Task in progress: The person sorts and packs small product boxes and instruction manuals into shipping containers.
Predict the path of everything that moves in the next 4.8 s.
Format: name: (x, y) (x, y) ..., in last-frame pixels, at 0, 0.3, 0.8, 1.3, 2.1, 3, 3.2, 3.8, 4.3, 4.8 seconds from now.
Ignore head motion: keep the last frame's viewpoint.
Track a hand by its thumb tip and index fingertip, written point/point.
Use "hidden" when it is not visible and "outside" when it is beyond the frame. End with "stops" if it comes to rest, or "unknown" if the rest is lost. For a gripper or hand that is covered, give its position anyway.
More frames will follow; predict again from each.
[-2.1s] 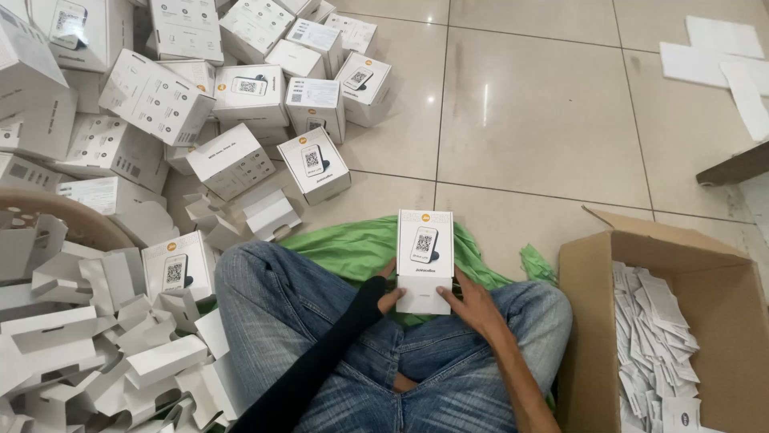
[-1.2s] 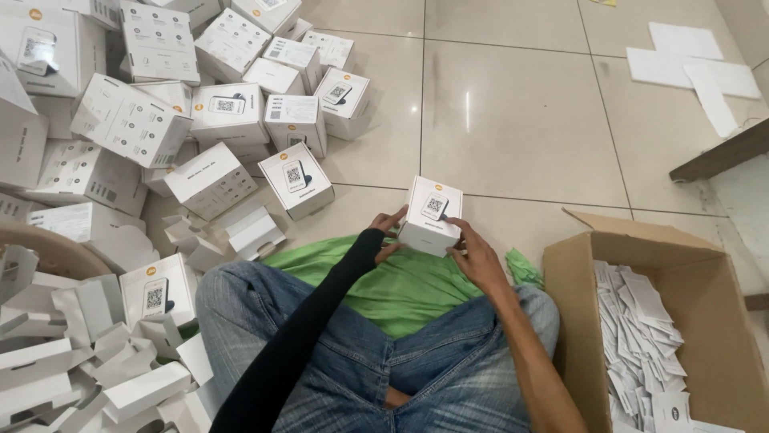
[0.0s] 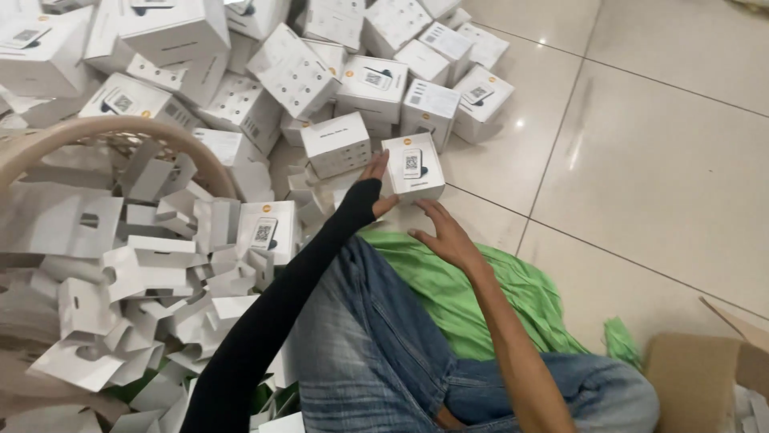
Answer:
white product box with QR picture: (336, 146) (337, 147) (421, 182) (506, 291) (526, 311) (567, 328) stops
left hand: (398, 203)/(386, 152) (326, 154)/(305, 131) (396, 209)/(370, 141) (495, 327)/(534, 306) (577, 252)/(647, 228) outside outside outside outside outside
right hand: (411, 235)/(416, 200) (358, 174)/(372, 139) (478, 189)/(462, 174) (558, 282)/(545, 269) (551, 319)/(566, 298) outside outside outside outside outside

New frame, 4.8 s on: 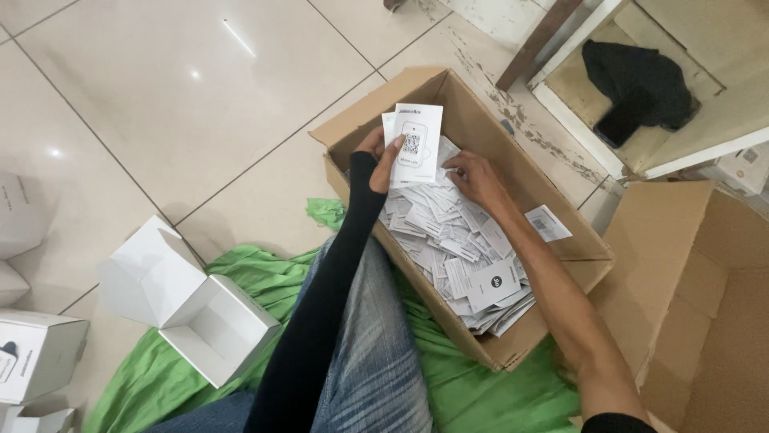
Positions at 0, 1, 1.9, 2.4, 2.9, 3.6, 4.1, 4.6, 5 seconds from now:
white product box with QR picture: (211, 325) (197, 333) (195, 363) stops
white instruction manuals: (413, 144) (237, 306) (215, 360) (215, 360) (215, 360) (215, 360) (215, 360) hidden hidden
white cardboard insert with slot: hidden hidden hidden outside outside (138, 408) (164, 353) (188, 354) (190, 386)
left hand: (400, 142)/(400, 130) (237, 301)/(232, 289) outside outside outside (130, 417)/(121, 390) (138, 366)/(104, 346) (168, 354)/(160, 349) outside
right hand: (451, 177)/(447, 163) (230, 320)/(206, 299) outside outside outside (109, 390)/(104, 377) (172, 322)/(153, 306) (183, 336)/(172, 336) outside

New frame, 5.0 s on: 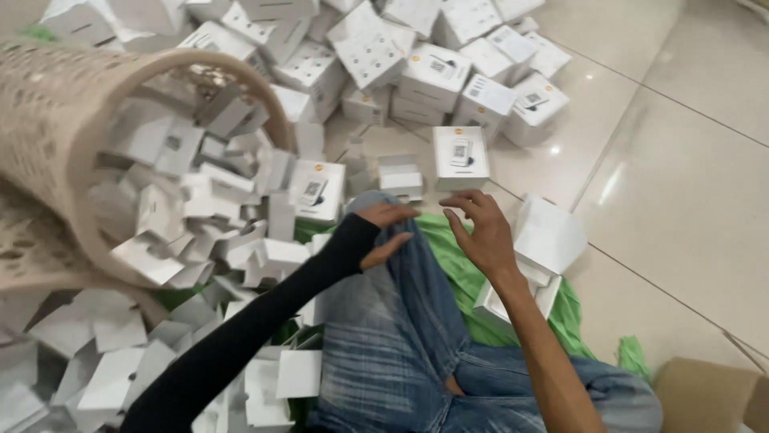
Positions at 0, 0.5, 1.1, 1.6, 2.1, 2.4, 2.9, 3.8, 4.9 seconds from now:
white product box with QR picture: (521, 295) (521, 295) (521, 295) (521, 295) (521, 295) (521, 295) (521, 295) (523, 283) (543, 295)
white folded cardboard insert: hidden hidden (128, 378) (255, 266) (528, 255) (548, 255) (538, 274) (524, 278) hidden
left hand: (407, 239)/(416, 215) (92, 327)/(92, 323) (119, 393)/(96, 368) (233, 304)/(222, 300) (461, 243)/(444, 237) (513, 251)/(533, 215) (513, 278)/(526, 238) (511, 262)/(499, 227) (498, 285)/(534, 241)
right hand: (449, 216)/(445, 207) (139, 319)/(127, 300) (153, 388)/(111, 351) (279, 315)/(290, 241) (544, 296)/(592, 246) (573, 288)/(595, 242) (552, 304)/(567, 262) (548, 283)/(586, 259) (548, 312)/(585, 275)

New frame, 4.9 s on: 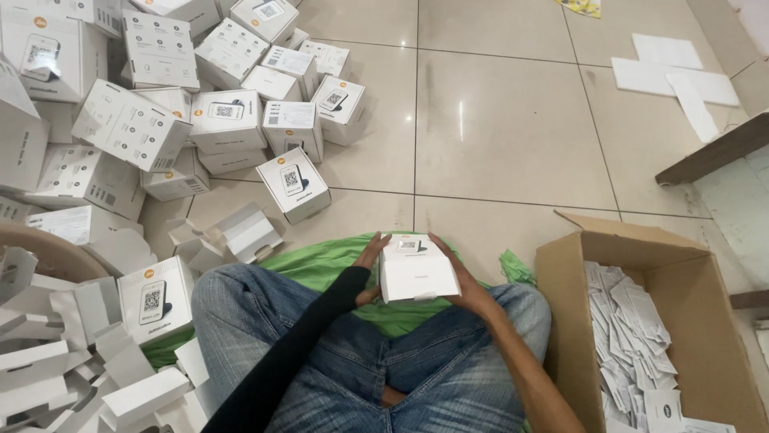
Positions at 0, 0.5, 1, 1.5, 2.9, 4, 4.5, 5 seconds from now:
white product box with QR picture: (417, 268) (411, 239) (413, 252) (419, 233) hidden hidden hidden hidden
white product box with QR picture: (294, 185) (294, 185) (294, 185) (294, 185) (294, 185) (298, 183) (401, 240) (405, 265)
green cloth: (367, 295) (367, 295) (367, 295) (367, 295) (403, 326) (344, 324) stops
left hand: (379, 284)/(382, 230) (398, 246)/(385, 212) (392, 283)/(385, 256) (399, 229)/(387, 225) (396, 353)/(401, 320) (301, 194)/(285, 185) (389, 252)/(368, 234) (383, 287)/(362, 294)
right hand: (429, 279)/(436, 233) (427, 241)/(440, 214) (431, 279)/(437, 259) (445, 239)/(450, 227) (413, 333)/(417, 330) (307, 189)/(322, 167) (423, 249)/(430, 236) (428, 260)/(436, 250)

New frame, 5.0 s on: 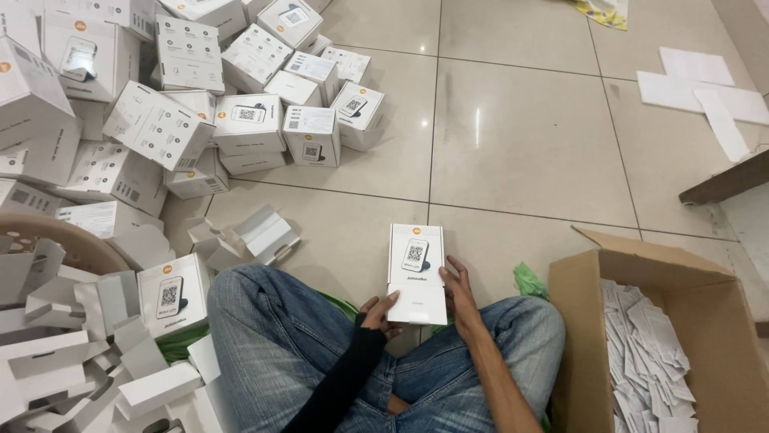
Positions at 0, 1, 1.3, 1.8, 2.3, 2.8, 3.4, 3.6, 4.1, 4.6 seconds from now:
white product box with QR picture: (417, 273) (394, 285) stops
white instruction manuals: hidden hidden hidden (673, 338) (691, 350) (685, 355) (696, 342) (671, 310) (680, 316) (646, 328)
left hand: (395, 295)/(374, 301) (441, 254)/(433, 214) (561, 307)/(575, 271) (657, 331)/(664, 298) (686, 337)/(672, 326) (696, 342)/(677, 341) (687, 322)/(676, 317) (663, 291)/(654, 295) (674, 307)/(673, 302) (634, 315)/(628, 302)
right hand: (441, 270)/(449, 260) (492, 320)/(510, 281) (664, 358)/(683, 337) (666, 356)/(683, 346) (725, 371)/(732, 362) (759, 408)/(762, 431) (728, 389)/(720, 376) (709, 401)/(711, 386) (680, 355)/(682, 348) (694, 344)/(712, 321)

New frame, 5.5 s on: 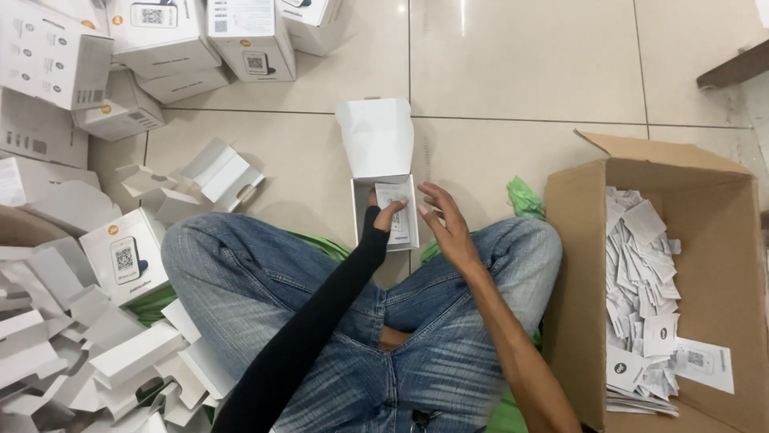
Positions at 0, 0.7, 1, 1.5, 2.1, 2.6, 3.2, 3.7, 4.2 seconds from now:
white instruction manuals: (394, 213) (339, 257) (339, 257) hidden hidden hidden hidden hidden hidden
white cardboard insert with slot: hidden hidden (72, 369) (145, 363) (381, 215) (375, 218) (365, 226) stops
left hand: (403, 200)/(395, 188) (34, 339)/outside (49, 393)/outside (102, 374)/(17, 343) (364, 203)/(358, 187) (354, 203)/(357, 196) outside/(62, 426) outside outside
right hand: (422, 210)/(421, 185) (94, 296)/(60, 274) (118, 393)/(51, 370) (131, 351)/(98, 319) (403, 201)/(401, 184) (392, 203)/(386, 196) (104, 393)/(73, 385) outside outside

